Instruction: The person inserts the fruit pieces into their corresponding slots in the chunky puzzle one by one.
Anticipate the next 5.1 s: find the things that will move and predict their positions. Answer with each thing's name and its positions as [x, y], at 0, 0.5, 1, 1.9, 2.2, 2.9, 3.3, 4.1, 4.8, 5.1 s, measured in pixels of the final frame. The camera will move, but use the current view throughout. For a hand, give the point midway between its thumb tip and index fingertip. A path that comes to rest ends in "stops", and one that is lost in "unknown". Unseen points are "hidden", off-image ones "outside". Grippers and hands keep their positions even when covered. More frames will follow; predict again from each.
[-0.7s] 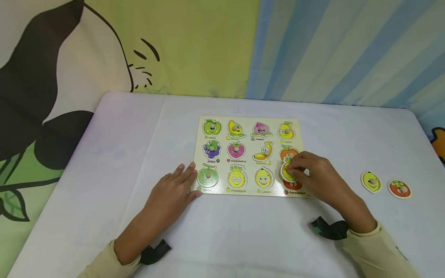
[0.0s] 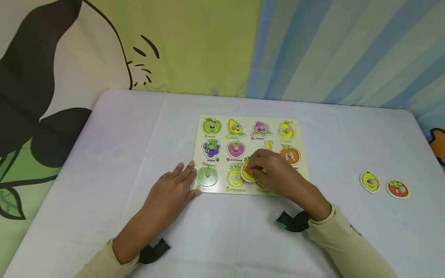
yellow pineapple puzzle piece: [250, 170] [237, 175] stops
right hand: [246, 173] [234, 176] [231, 176] [231, 176] [230, 177] [232, 173] [241, 162] [279, 156] [328, 155] [349, 159]

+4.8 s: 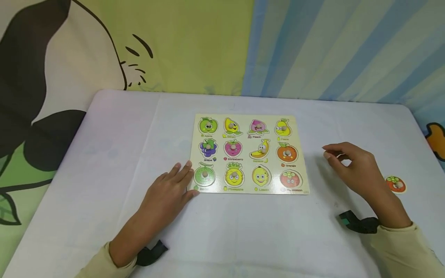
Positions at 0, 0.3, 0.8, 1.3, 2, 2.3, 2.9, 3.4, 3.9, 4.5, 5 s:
yellow lemon puzzle piece: [367, 179] [367, 179] [367, 179] [367, 179] [369, 177] [369, 177] [368, 177] [365, 177] [350, 169] [314, 165] [290, 168]
right hand: [325, 153] [346, 156] [370, 167] [375, 172] [366, 175] [364, 176] [366, 179] [365, 178] [350, 172] [312, 169] [291, 172]

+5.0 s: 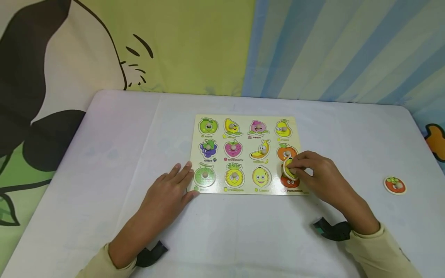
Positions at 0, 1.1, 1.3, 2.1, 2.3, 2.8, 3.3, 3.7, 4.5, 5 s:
yellow lemon puzzle piece: [291, 168] [261, 176] stops
right hand: [291, 172] [256, 178] [256, 178] [256, 179] [256, 179] [255, 178] [256, 177] [263, 174] [313, 168] [351, 167]

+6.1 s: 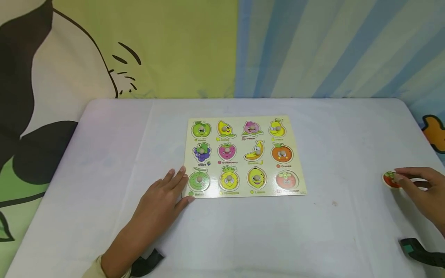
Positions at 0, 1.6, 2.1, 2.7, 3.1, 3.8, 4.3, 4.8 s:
red-orange persimmon puzzle piece: [393, 179] [383, 175] [369, 171] [338, 169] [324, 168] [300, 171] [284, 178] [285, 179]
right hand: [401, 173] [390, 174] [373, 172] [340, 170] [324, 171] [299, 174] [285, 182] [286, 183]

